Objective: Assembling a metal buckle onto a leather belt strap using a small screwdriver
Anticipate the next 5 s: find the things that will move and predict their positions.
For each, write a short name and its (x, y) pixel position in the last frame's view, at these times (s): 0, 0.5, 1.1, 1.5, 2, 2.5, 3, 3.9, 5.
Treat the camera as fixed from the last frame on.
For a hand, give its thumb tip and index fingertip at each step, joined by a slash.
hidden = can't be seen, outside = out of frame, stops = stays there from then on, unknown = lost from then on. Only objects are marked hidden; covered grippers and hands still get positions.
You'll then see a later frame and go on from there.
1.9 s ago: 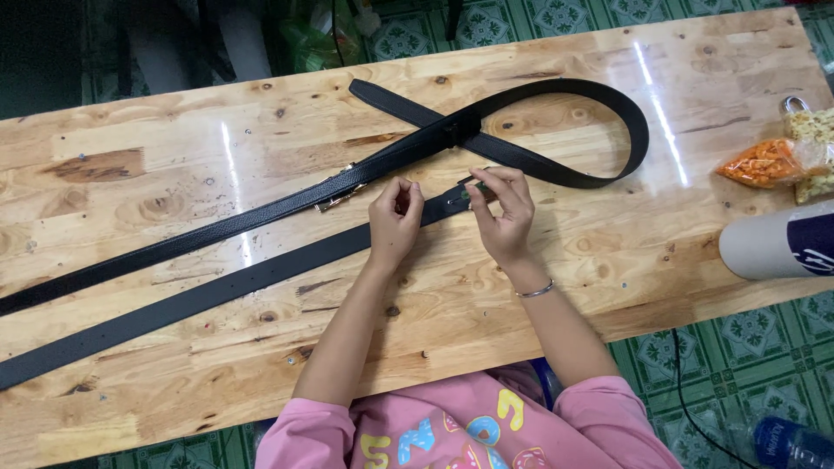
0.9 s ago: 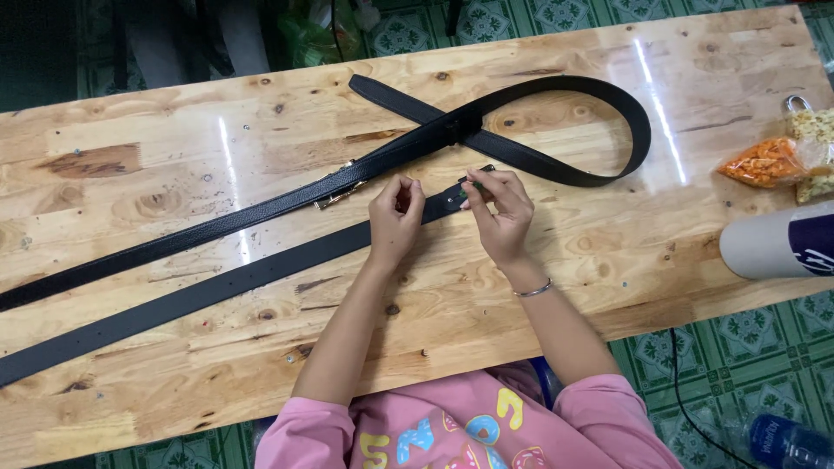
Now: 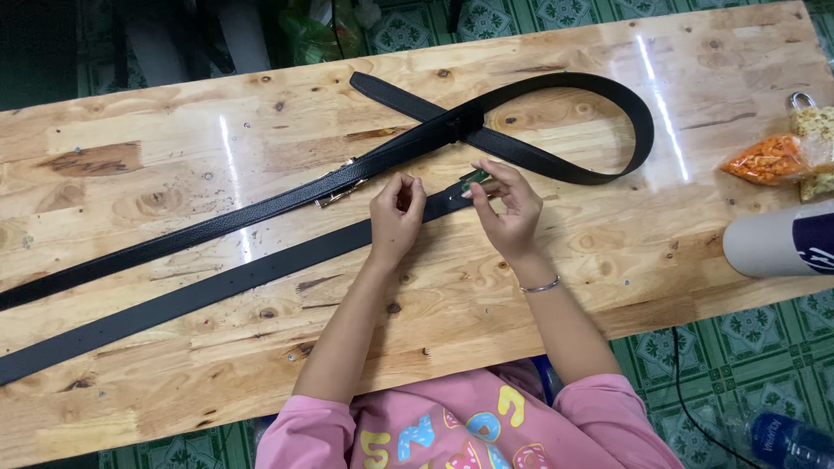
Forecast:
right hand: (473, 182)/(483, 165) (480, 174)/(492, 158) (476, 174)/(485, 166) (475, 179)/(472, 166) (474, 175)/(484, 167) (462, 185)/(471, 174) (470, 184)/(464, 171) (475, 176)/(478, 164) (479, 174)/(485, 167)

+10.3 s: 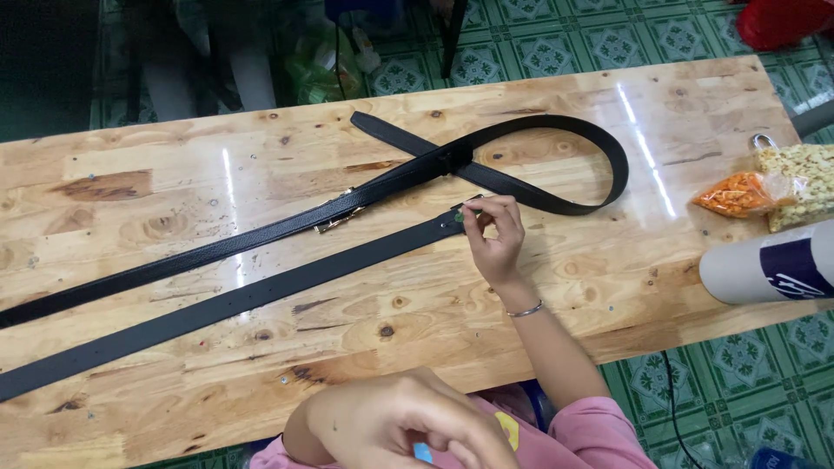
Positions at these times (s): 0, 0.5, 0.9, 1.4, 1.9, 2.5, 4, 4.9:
left hand: outside outside/(495, 457) outside/(515, 462) outside/(530, 462) outside/(533, 461) outside/(516, 467) (404, 208)/(409, 205) (402, 207)/(408, 206)

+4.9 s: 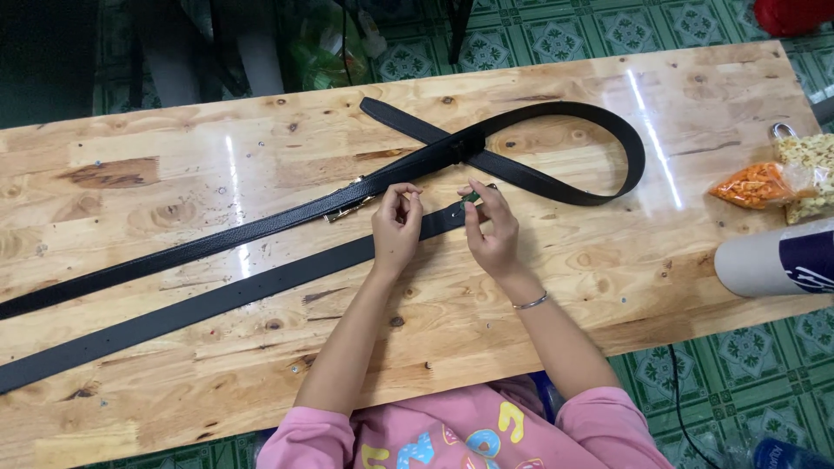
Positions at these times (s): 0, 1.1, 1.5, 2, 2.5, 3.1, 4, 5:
small green screwdriver: (470, 198) (478, 195) (478, 196) (480, 194) (479, 198) (479, 195) (481, 193) (489, 203)
right hand: (470, 203)/(475, 178) (480, 199)/(486, 173) (477, 200)/(481, 177) (483, 198)/(486, 167) (481, 197)/(484, 170) (482, 195)/(479, 170) (481, 198)/(501, 159) (467, 196)/(479, 189)

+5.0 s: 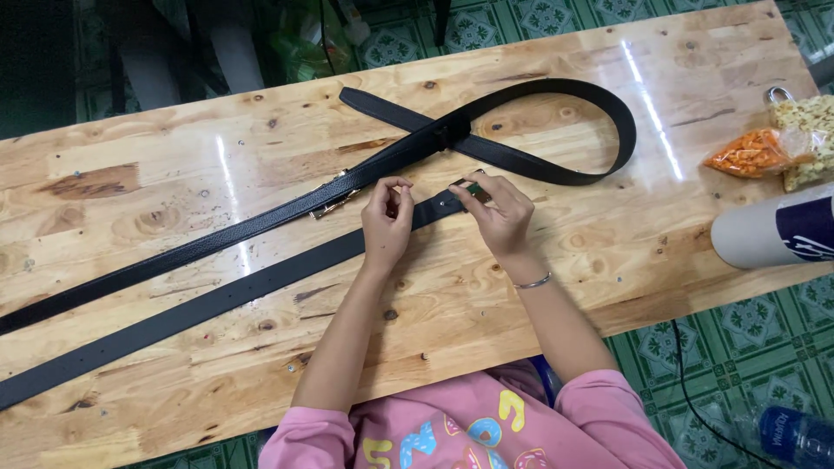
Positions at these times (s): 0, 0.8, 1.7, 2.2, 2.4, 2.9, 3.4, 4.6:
small green screwdriver: (473, 190) (506, 183) (501, 188) (499, 188) (500, 190) (497, 194) (503, 185) (518, 170)
left hand: (404, 190)/(410, 188) (439, 213)/(443, 198) (449, 223)/(455, 202) (450, 222)/(453, 204) (449, 223)/(453, 203) (448, 222)/(454, 202) (450, 225)/(455, 203) (445, 220)/(459, 199)
right hand: (450, 184)/(461, 176) (491, 163)/(508, 179) (483, 169)/(500, 184) (481, 171)/(498, 186) (479, 171)/(495, 190) (478, 175)/(496, 193) (493, 163)/(490, 182) (511, 141)/(504, 168)

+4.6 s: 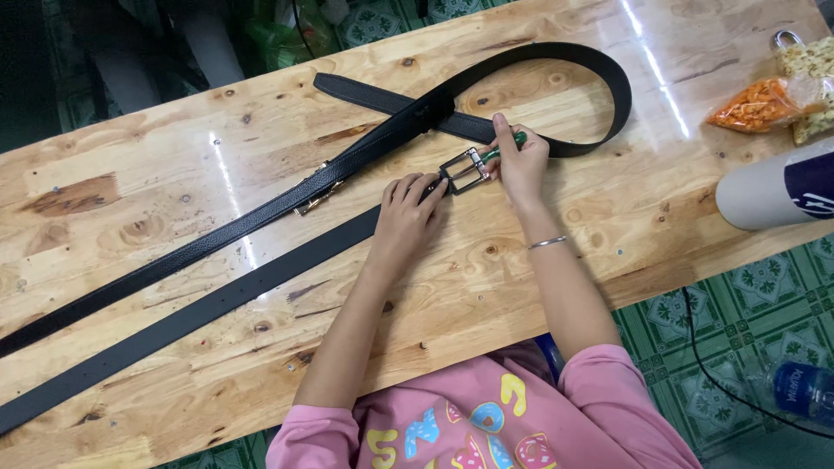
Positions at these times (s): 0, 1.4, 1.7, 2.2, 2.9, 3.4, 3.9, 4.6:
small green screwdriver: (506, 146) (496, 136) (492, 136) (494, 137) (493, 136) (479, 140) (460, 153) (488, 133)
right hand: (497, 115)/(491, 145) (488, 129)/(493, 116) (486, 130)/(493, 120) (488, 133)/(500, 117) (479, 134)/(496, 117) (461, 145)/(478, 120) (445, 157)/(450, 133) (472, 136)/(499, 104)

